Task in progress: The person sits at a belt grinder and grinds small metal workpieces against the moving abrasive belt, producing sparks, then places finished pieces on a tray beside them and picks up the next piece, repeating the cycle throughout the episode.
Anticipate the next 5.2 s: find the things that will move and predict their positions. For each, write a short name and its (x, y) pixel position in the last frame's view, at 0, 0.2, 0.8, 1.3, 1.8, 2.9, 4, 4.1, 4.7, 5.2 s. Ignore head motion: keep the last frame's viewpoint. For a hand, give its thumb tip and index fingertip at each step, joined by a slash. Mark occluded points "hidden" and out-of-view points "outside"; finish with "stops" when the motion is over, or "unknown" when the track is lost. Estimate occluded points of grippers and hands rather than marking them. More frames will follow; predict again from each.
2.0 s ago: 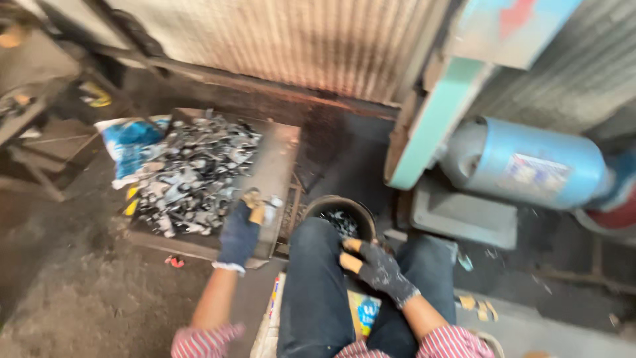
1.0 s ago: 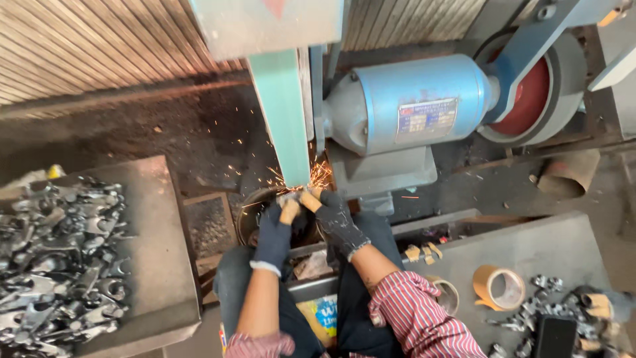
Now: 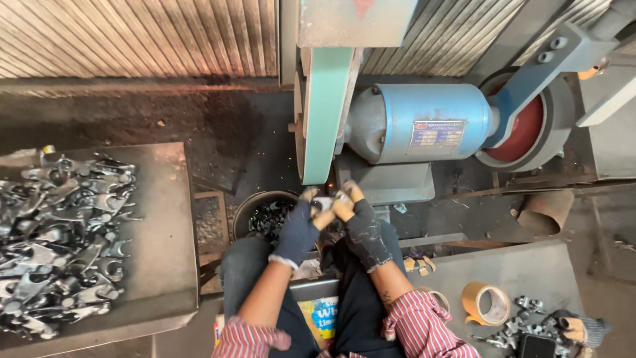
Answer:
small forked metal workpiece: (323, 203) (322, 206) (313, 194) (322, 193) (315, 191) (317, 216) (320, 220) (317, 228) (317, 200) (316, 207)
left hand: (328, 213)/(320, 196) (316, 217)/(314, 203) (314, 195)/(309, 191) (311, 200)/(319, 203) (312, 193)/(314, 190) (320, 237)/(317, 214) (326, 248)/(325, 216) (312, 250)/(311, 217) (322, 207)/(326, 199) (313, 196)/(318, 197)
right hand: (337, 206)/(337, 191) (323, 213)/(332, 195) (319, 192)/(316, 194) (318, 196)/(319, 193) (318, 192)/(314, 195) (321, 228)/(320, 223) (316, 237)/(320, 201) (316, 246)/(318, 215) (312, 226)/(306, 199) (305, 226)/(307, 209)

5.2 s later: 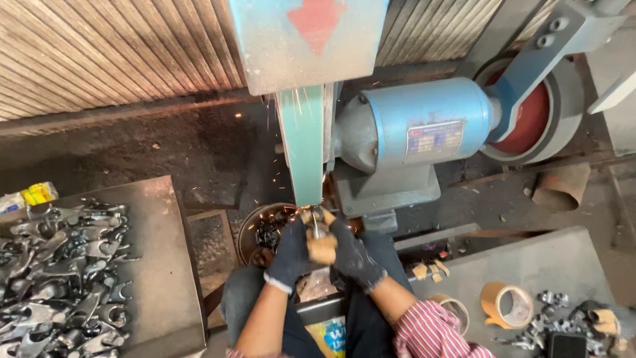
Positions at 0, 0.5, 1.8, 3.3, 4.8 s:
left hand: (312, 210)/(318, 209) (328, 245)/(322, 217) (155, 272)/(145, 266) (306, 210)/(308, 205) (312, 217)/(309, 208)
right hand: (307, 244)/(307, 225) (326, 228)/(319, 239) (321, 229)/(320, 217) (312, 211)/(314, 204) (308, 206)/(308, 210)

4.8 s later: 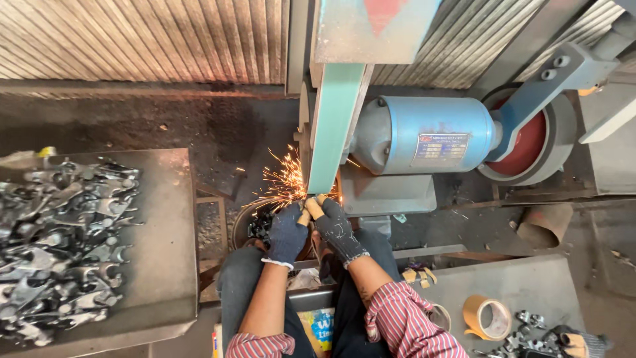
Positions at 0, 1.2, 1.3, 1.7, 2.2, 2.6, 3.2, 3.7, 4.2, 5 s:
small forked metal workpiece: (309, 200) (312, 199) (315, 198) (329, 198) (329, 210) (324, 216) (317, 211) (318, 241) (318, 205) (320, 227)
left hand: (314, 212)/(312, 203) (314, 202)/(316, 199) (314, 200)/(315, 198) (326, 198)/(322, 196) (333, 227)/(330, 220) (326, 235)/(324, 214) (321, 224)/(323, 206) (328, 263)/(307, 222) (310, 207)/(320, 206) (325, 240)/(325, 223)
right hand: (313, 200)/(311, 204) (316, 201)/(314, 205) (319, 200)/(316, 202) (334, 198)/(328, 199) (323, 222)/(319, 219) (323, 235)/(318, 211) (310, 225)/(308, 214) (325, 248)/(313, 244) (312, 223)/(308, 208) (318, 230)/(309, 220)

